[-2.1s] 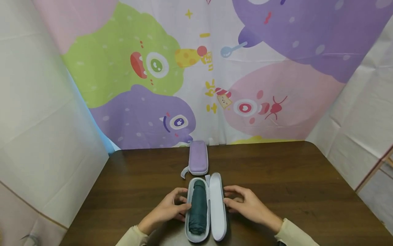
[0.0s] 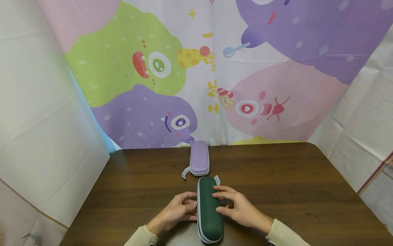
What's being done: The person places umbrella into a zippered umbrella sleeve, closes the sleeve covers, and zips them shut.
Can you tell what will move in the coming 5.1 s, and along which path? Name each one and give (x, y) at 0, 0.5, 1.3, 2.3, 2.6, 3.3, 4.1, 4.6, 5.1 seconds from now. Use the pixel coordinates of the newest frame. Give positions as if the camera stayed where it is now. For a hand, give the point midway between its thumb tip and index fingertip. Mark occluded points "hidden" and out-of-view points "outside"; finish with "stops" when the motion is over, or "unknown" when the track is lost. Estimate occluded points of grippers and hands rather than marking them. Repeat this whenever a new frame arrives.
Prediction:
left hand: (197, 195) (197, 181) (205, 178) (203, 178) (205, 179) stops

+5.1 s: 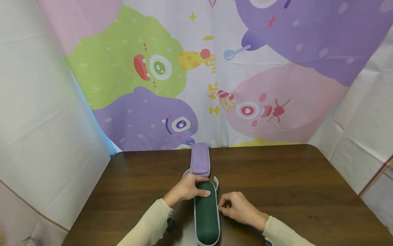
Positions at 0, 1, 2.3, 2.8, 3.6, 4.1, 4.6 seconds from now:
dark green zippered umbrella case: (207, 213) (207, 213) (210, 212) (210, 212) (210, 212) (214, 212) (217, 213)
left hand: (207, 183) (207, 183) (206, 200) (205, 200) unknown
right hand: (217, 205) (218, 208) (220, 205) (221, 207) (224, 212) (227, 211) (229, 209)

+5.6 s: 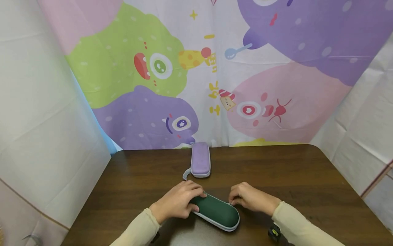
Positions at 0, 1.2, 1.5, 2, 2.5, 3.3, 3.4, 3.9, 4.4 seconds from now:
dark green zippered umbrella case: (213, 209) (210, 197) (210, 198) (210, 198) (210, 196) stops
left hand: (201, 199) (199, 191) stops
right hand: (226, 201) (232, 189) (233, 191) (234, 192) (232, 186) (231, 182) (232, 183) (233, 184) (235, 187)

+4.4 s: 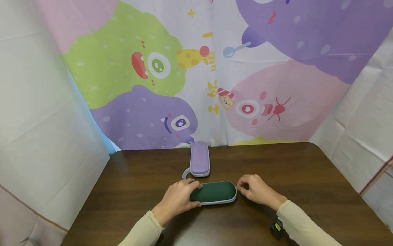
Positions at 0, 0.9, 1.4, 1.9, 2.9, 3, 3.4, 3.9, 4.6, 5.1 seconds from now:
right hand: (234, 186) (237, 194) (235, 198) (233, 200) (227, 203) (226, 203) (224, 204) (221, 205) (220, 201) (224, 195)

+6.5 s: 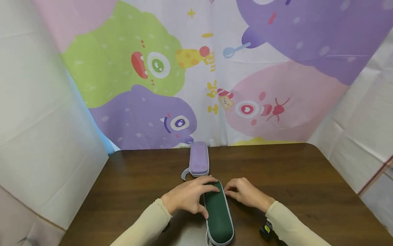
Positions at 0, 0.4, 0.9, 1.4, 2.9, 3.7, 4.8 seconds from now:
right hand: (221, 190) (221, 190) (223, 191) (224, 193) (227, 200) (230, 206) (235, 217)

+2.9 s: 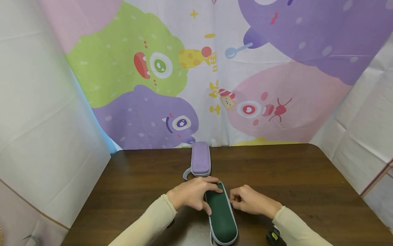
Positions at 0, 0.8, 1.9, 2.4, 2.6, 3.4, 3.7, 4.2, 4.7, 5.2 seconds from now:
right hand: (229, 200) (231, 206) (237, 217) (240, 215) (241, 214) (238, 212) (238, 210) (238, 208) (236, 204) (235, 202)

